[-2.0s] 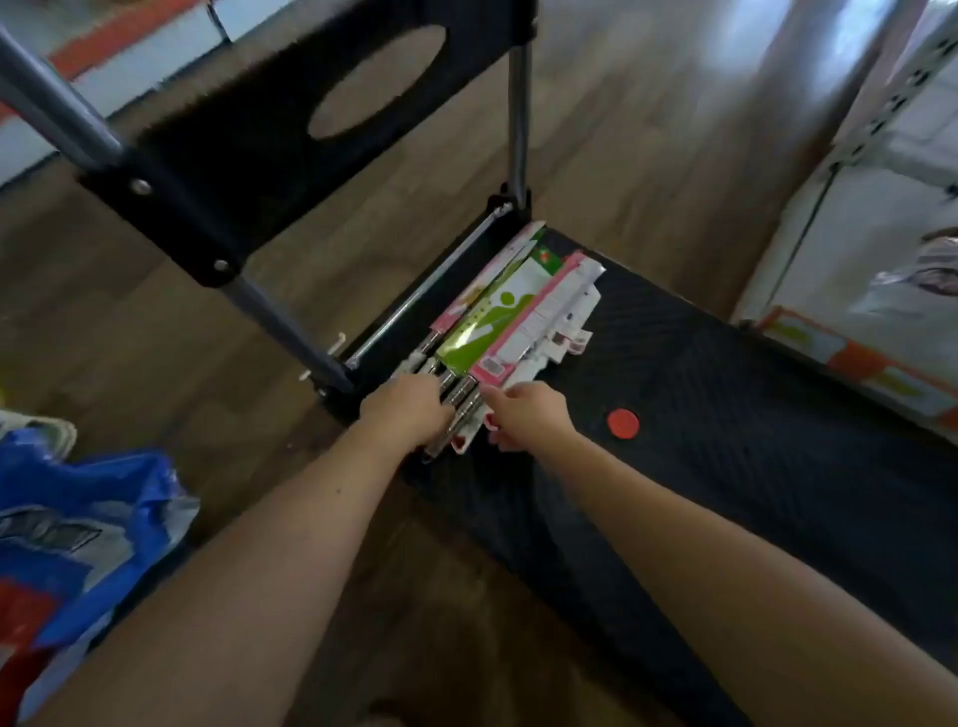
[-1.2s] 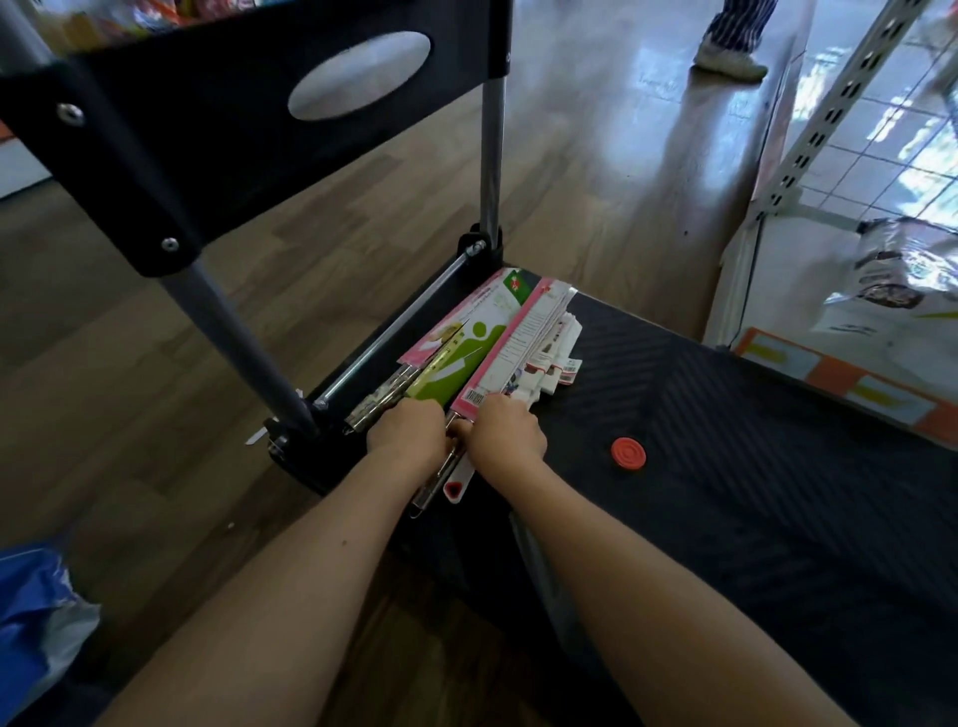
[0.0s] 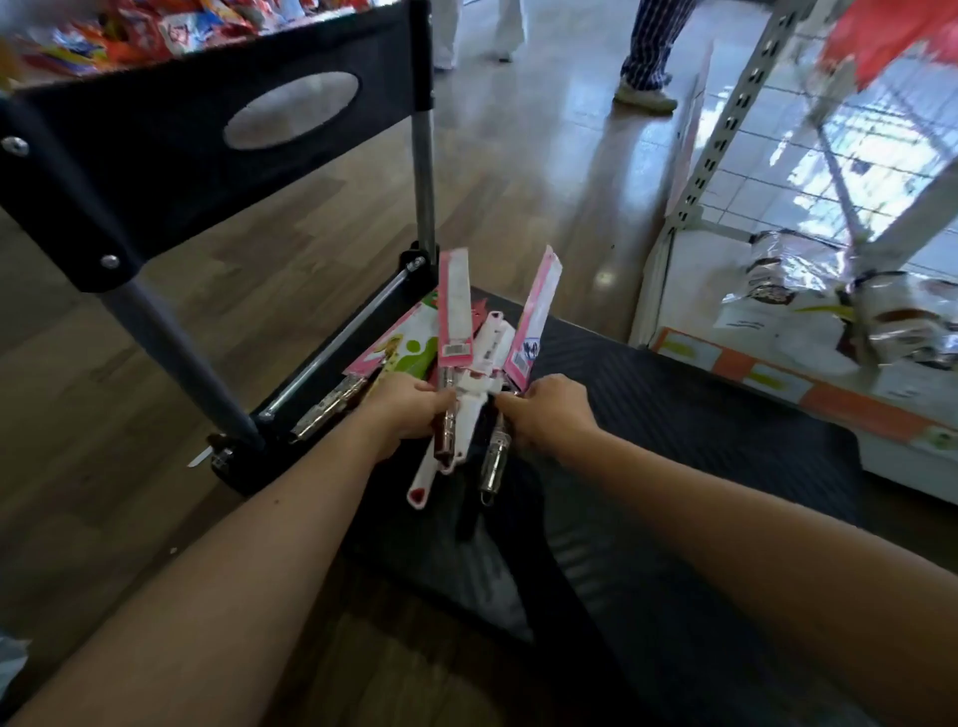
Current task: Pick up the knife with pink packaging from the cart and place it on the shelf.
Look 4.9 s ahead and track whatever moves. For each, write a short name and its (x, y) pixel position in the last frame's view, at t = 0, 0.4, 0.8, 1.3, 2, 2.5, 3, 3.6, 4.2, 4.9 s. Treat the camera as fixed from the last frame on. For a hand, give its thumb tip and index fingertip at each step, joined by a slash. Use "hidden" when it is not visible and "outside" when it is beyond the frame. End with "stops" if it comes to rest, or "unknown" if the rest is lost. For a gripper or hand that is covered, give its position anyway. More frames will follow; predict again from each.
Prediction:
steel knife in pink sleeve: (452, 354) (622, 393) (778, 503) (785, 536) (786, 524) stops
steel knife in pink sleeve with blue sticker: (516, 372) (697, 427) (826, 535) (823, 567) (820, 546) stops
white sheathed knife: hidden hidden hidden hidden hidden (446, 424) (442, 423) (513, 401) (662, 447) (676, 477)
white sheathed knife: hidden hidden hidden hidden hidden (478, 387) (478, 395) (555, 397) (716, 469) (701, 478)
left hand: (459, 393)/(457, 413) (611, 437)/(611, 455) (775, 536)/(756, 546) (793, 586)/(761, 577) (481, 426)/(465, 414) (459, 465)/(418, 465) (447, 471)/(430, 462) (528, 443)/(495, 431) (667, 495)/(641, 488) (690, 509)/(664, 512)
right hand: (497, 391)/(514, 419) (688, 455)/(703, 489) (808, 557)/(837, 589) (798, 582)/(846, 621) (555, 449)/(590, 477) (451, 411)/(489, 442) (452, 429)/(472, 445) (543, 420)/(555, 453) (708, 485)/(717, 529) (721, 505)/(740, 537)

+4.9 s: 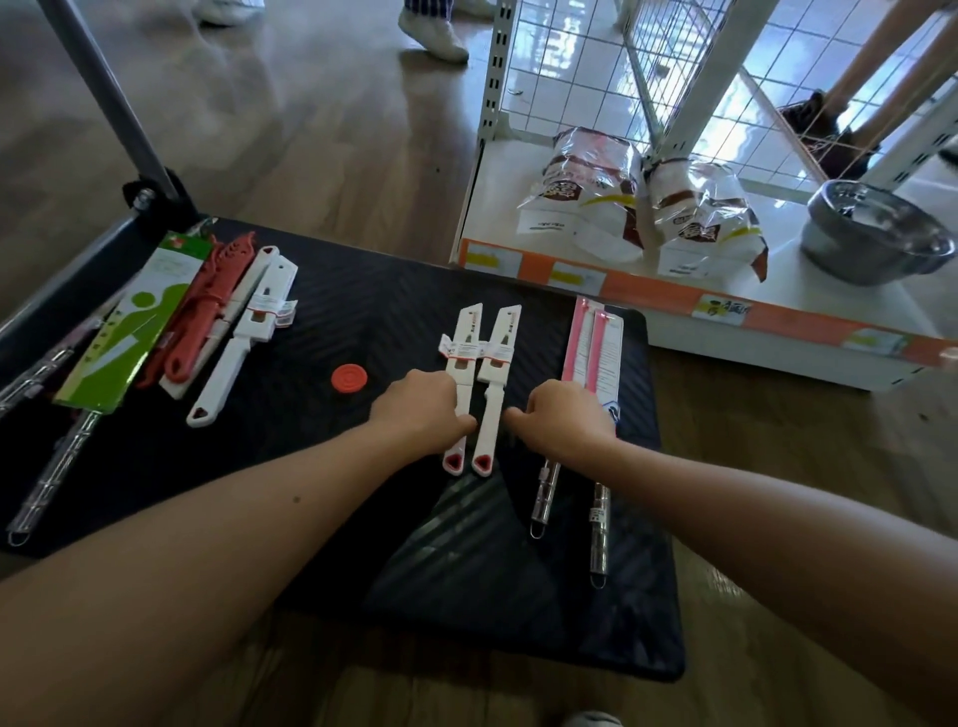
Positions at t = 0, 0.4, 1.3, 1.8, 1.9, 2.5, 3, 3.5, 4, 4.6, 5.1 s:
white sheathed knife: (244, 339) (244, 339) (244, 339) (244, 339) (244, 339) (245, 341) (345, 334) (454, 365) (484, 375) stops
steel knife in green sleeve: (99, 382) (99, 382) (99, 382) (99, 382) (99, 382) (139, 358) (239, 345) (387, 363) (370, 362) (326, 353) (326, 353)
left hand: (474, 414)/(449, 423) (498, 424)/(489, 414) (254, 388)/(243, 374) (154, 372)/(130, 373) (147, 364)/(108, 348) (158, 398)/(128, 339) (276, 366)/(232, 324) (412, 379)/(379, 339) (401, 368)/(360, 331) (322, 360)/(284, 320) (171, 357)/(126, 332)
right hand: (505, 403)/(526, 429) (540, 432)/(565, 407) (287, 381)/(316, 386) (199, 363)/(244, 381) (186, 372)/(240, 390) (220, 381)/(243, 396) (319, 374)/(348, 400) (436, 401)/(462, 425) (456, 377)/(492, 394) (335, 387)/(361, 380) (224, 372)/(261, 371)

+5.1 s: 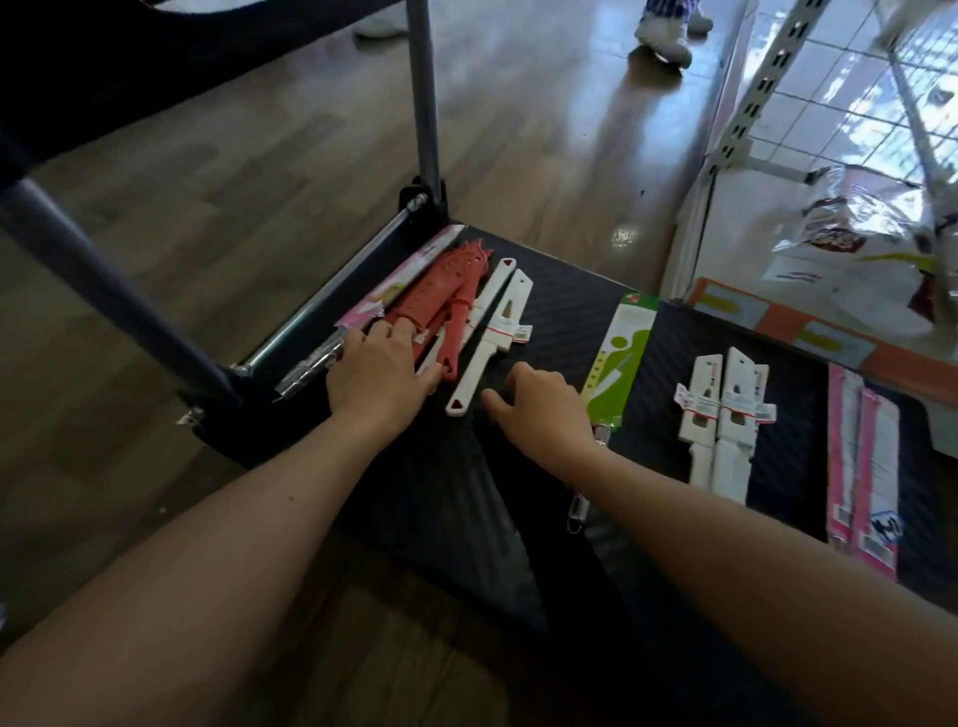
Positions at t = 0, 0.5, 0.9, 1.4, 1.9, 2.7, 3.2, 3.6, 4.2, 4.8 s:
white sheathed knife: (491, 340) (491, 338) (497, 346) (543, 354) (591, 363) (630, 380) (661, 390) (751, 420) (792, 449) (782, 430)
red sheathed knife: (461, 309) (461, 309) (457, 311) (481, 323) (515, 342) (552, 359) stops
left hand: (442, 359)/(406, 326) (459, 366)/(430, 349) (438, 363)/(420, 373) (463, 374)/(464, 389) (513, 414)/(497, 401) (531, 405)/(523, 417) (596, 399)/(548, 359) (663, 412)/(616, 366) (654, 405)/(610, 362) (463, 384)/(432, 364)
right hand: (482, 381)/(506, 385) (462, 352)/(497, 360) (475, 367)/(497, 384) (524, 370)/(547, 391) (567, 375)/(593, 400) (600, 396)/(632, 424) (636, 408)/(677, 436) (727, 427)/(753, 459) (698, 425)/(745, 457) (510, 391)/(531, 392)

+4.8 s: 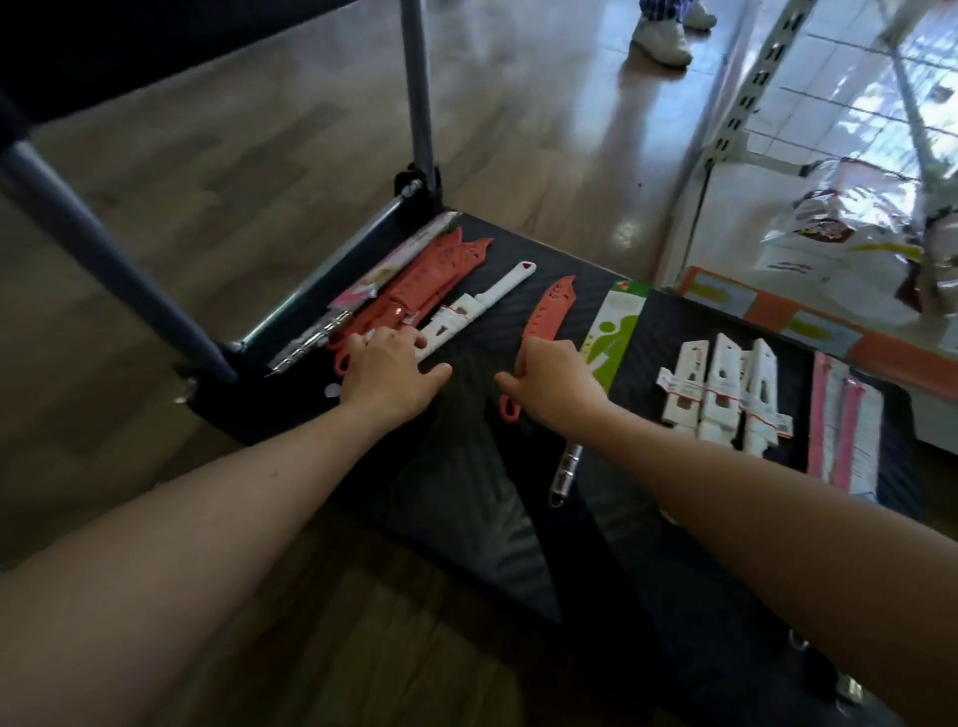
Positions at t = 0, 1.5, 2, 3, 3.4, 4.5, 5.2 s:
white sheathed knife: (467, 309) (467, 307) (517, 325) (619, 374) (700, 401) (744, 421) (744, 421)
red sheathed knife: (404, 303) (398, 298) (430, 280) (533, 346) (553, 332) (561, 337) (561, 337)
left hand: (451, 363)/(421, 344) (387, 332)/(359, 330) (425, 327)/(403, 328) (535, 373)/(508, 357) (583, 366)/(565, 339) (603, 360)/(588, 338) (399, 321)/(382, 293)
right hand: (497, 371)/(517, 372) (488, 300)/(487, 280) (509, 331)/(527, 346) (607, 361)/(610, 381) (689, 388)/(688, 411) (672, 407)/(674, 357) (462, 337)/(466, 313)

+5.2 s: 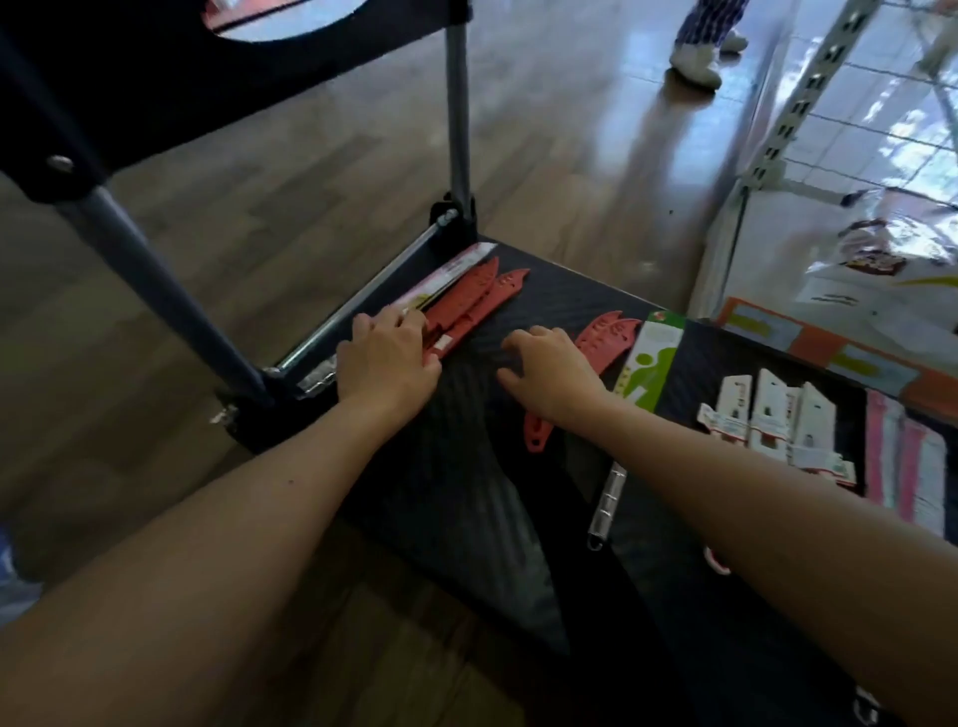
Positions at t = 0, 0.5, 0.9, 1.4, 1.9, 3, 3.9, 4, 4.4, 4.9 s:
red sheathed knife: (473, 316) (473, 316) (475, 332) (510, 335) (608, 376) (594, 385) (578, 364) stops
red sheathed knife: (442, 312) (442, 312) (435, 332) (474, 327) (559, 364) (570, 363) (542, 369) stops
left hand: (436, 351)/(419, 322) (405, 361)/(389, 335) (425, 354)/(393, 347) (468, 346)/(436, 342) (556, 379)/(515, 375) (606, 366)/(580, 325) (439, 349)/(414, 306) (418, 350)/(398, 310) (408, 345)/(392, 315) (404, 332)/(408, 306)
right hand: (499, 367)/(502, 343) (447, 364)/(424, 325) (456, 372)/(442, 360) (515, 393)/(483, 387) (621, 434)/(579, 407) (621, 371)/(606, 336) (535, 380)/(528, 361) (516, 375)/(512, 359) (443, 344)/(437, 322) (465, 334)/(451, 296)

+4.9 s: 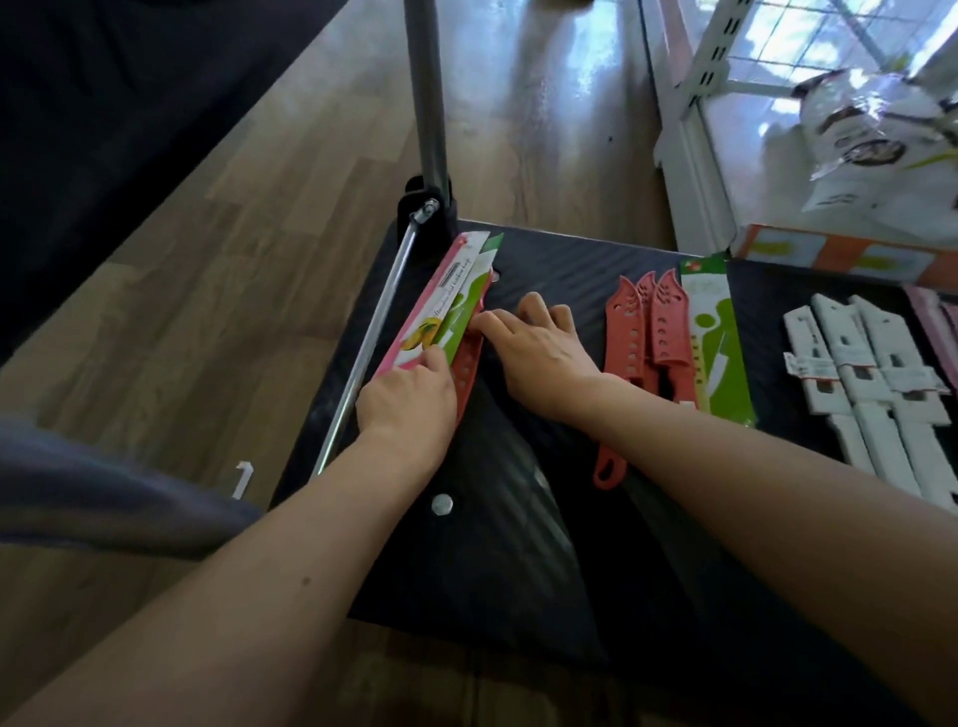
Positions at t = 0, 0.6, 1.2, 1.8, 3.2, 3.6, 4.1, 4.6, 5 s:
steel knife in green sleeve: (443, 351) (438, 339) (433, 339) (479, 286) (764, 378) (777, 399) stops
red sheathed knife: (470, 348) (462, 335) (487, 381) (571, 367) (636, 387) stops
left hand: (435, 377)/(423, 340) (427, 378)/(411, 332) (429, 358)/(407, 341) (480, 309)/(485, 305) (753, 373)/(759, 387) (768, 377)/(757, 396) (609, 317)/(601, 308) (427, 368)/(399, 354) (411, 407)/(393, 401)
right hand: (505, 354)/(469, 311) (509, 367)/(458, 322) (511, 353)/(470, 338) (569, 369)/(581, 355) (862, 338)/(851, 337) (852, 353)/(845, 351) (699, 342)/(697, 346) (517, 382)/(514, 371) (509, 394)/(503, 372)

